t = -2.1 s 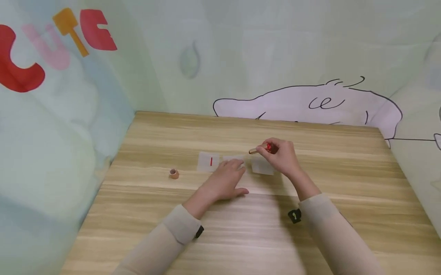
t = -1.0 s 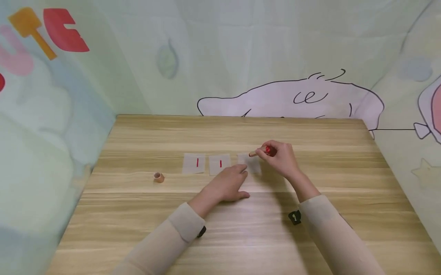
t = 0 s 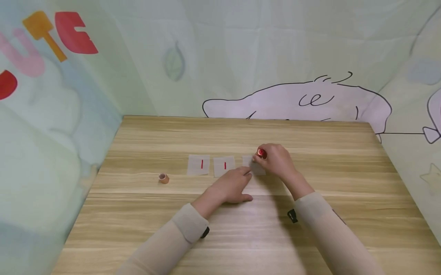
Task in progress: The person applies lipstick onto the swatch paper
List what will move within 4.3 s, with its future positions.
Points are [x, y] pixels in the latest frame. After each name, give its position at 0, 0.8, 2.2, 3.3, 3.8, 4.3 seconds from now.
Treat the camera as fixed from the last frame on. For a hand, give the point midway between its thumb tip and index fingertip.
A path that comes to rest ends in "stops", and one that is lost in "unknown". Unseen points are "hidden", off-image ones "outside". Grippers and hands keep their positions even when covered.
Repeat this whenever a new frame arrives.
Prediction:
rose-gold lipstick tube: [261, 154] [261, 158] [269, 153] [239, 163] [238, 165] [235, 169]
right hand: [248, 157] [249, 163] [247, 153] [231, 164] stops

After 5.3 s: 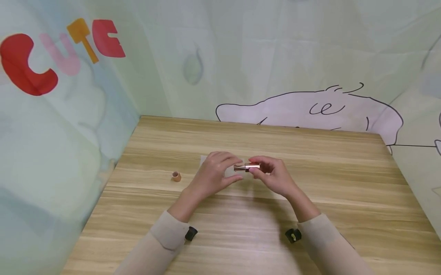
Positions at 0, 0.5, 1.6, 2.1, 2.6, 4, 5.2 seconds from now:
rose-gold lipstick tube: [248, 167] [250, 166] [255, 165] [257, 164] [257, 162] [256, 160] [255, 166]
rose-gold lipstick cap: [176, 176] [176, 176] [175, 177] [174, 171] [185, 153] [229, 159] [241, 164]
left hand: [234, 170] [220, 170] [172, 171] [173, 174] [183, 152] [222, 159] [232, 161]
right hand: [240, 166] [242, 167] [247, 165] [249, 164] [248, 162] [248, 160] [242, 166]

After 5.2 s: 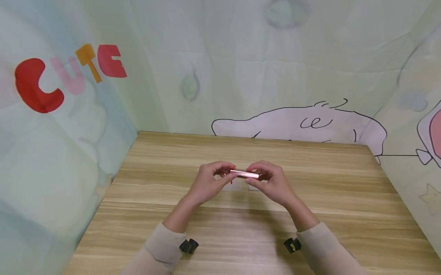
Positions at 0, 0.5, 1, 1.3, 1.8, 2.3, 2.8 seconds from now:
rose-gold lipstick tube: [250, 176] [248, 175] [250, 175] [253, 176] [263, 176] [274, 178] [280, 180]
rose-gold lipstick cap: [237, 173] [241, 170] [247, 170] [250, 170] [262, 171] [274, 173] [281, 175]
left hand: [229, 171] [233, 167] [243, 170] [246, 171] [256, 172] [267, 174] [273, 176]
right hand: [237, 176] [237, 177] [237, 178] [241, 179] [249, 179] [261, 178] [266, 178]

